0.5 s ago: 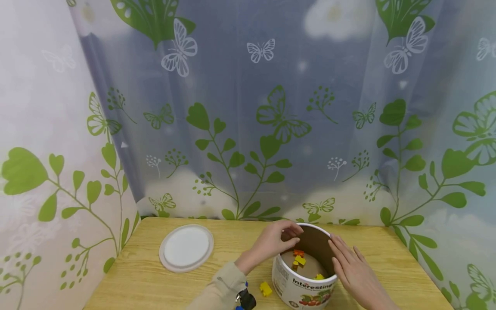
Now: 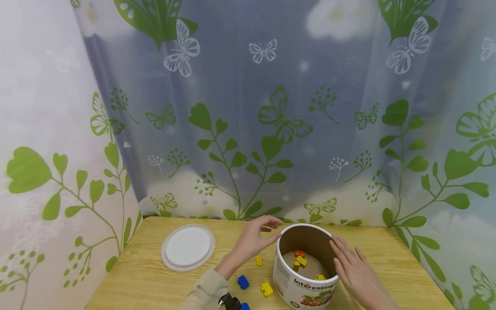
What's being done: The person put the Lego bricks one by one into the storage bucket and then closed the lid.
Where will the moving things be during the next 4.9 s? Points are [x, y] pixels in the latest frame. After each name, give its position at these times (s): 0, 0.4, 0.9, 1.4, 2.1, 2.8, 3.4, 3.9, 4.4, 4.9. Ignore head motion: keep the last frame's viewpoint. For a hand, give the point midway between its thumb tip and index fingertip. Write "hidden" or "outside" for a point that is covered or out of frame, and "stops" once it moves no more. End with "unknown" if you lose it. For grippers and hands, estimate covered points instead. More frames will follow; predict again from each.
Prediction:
blue Lego brick: [223, 297] [223, 297] [223, 297] [223, 297] [222, 294] [225, 268] [231, 245] [246, 235] [271, 230] [295, 233]
left hand: [280, 225] [260, 231] [243, 249] [233, 276] [228, 289] [230, 263] [236, 240] [249, 232] [272, 227] [295, 230]

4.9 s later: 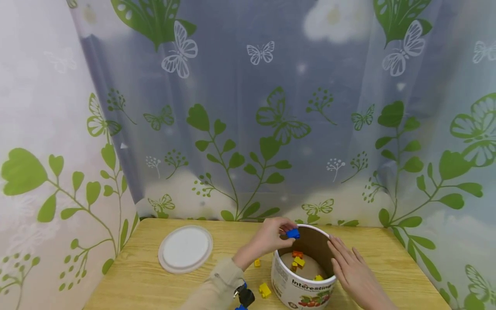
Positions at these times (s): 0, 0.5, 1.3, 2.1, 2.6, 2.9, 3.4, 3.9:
blue Lego brick: [293, 233] [307, 240] [313, 270] stops
left hand: [293, 231] [306, 238] [311, 241] [287, 223] [265, 226] [257, 236] [251, 249] [250, 251]

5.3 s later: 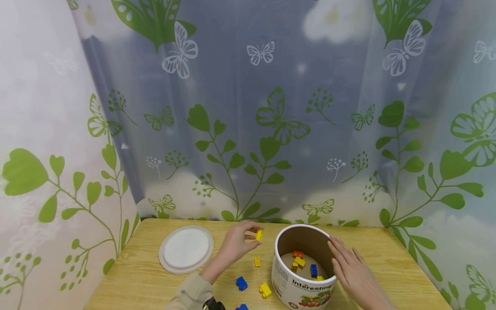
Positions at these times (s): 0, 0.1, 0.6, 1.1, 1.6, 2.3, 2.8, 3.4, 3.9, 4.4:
yellow Lego brick: [259, 234] [264, 233] [290, 235] [306, 242] [309, 250] hidden hidden hidden hidden hidden
left hand: [262, 231] [266, 231] [291, 233] [307, 239] [309, 246] [302, 231] [281, 225] [263, 237] [261, 253] [260, 258]

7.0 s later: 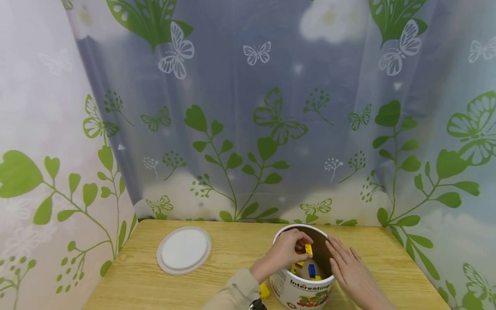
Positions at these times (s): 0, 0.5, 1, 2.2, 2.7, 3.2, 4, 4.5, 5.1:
yellow Lego brick: [308, 249] [298, 269] stops
blue Lego brick: [240, 284] [240, 284] [240, 284] [240, 284] [239, 283] [243, 269] [246, 245] [264, 235] [294, 240]
left hand: [308, 245] [307, 237] [285, 225] [248, 267] [244, 278] [247, 265] [250, 240] [267, 231] [297, 238]

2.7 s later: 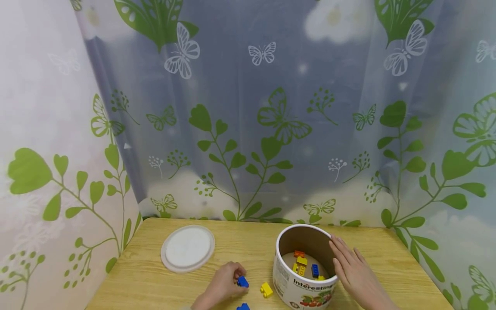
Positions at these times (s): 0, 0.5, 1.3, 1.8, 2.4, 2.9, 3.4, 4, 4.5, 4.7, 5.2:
blue Lego brick: [243, 282] [246, 268] [249, 244] [267, 235] [297, 239] [310, 251] [308, 274] hidden hidden hidden hidden
left hand: [247, 277] [251, 264] [253, 240] [271, 231] [300, 237] [312, 247] [313, 243] [300, 232] [277, 234] [270, 240] [257, 273]

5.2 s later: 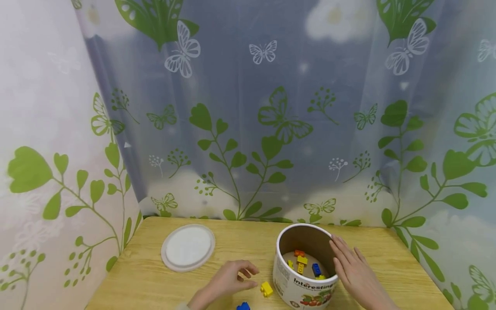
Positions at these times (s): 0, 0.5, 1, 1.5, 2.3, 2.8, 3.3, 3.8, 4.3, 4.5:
blue Lego brick: [243, 307] [244, 306] [244, 301] [248, 270] [266, 241] [288, 237] [308, 244] [312, 252] [307, 277] [307, 277]
left hand: [258, 272] [250, 296] [248, 296] [252, 266] [268, 238] [292, 234] [309, 241] [313, 247] [307, 233] [300, 230]

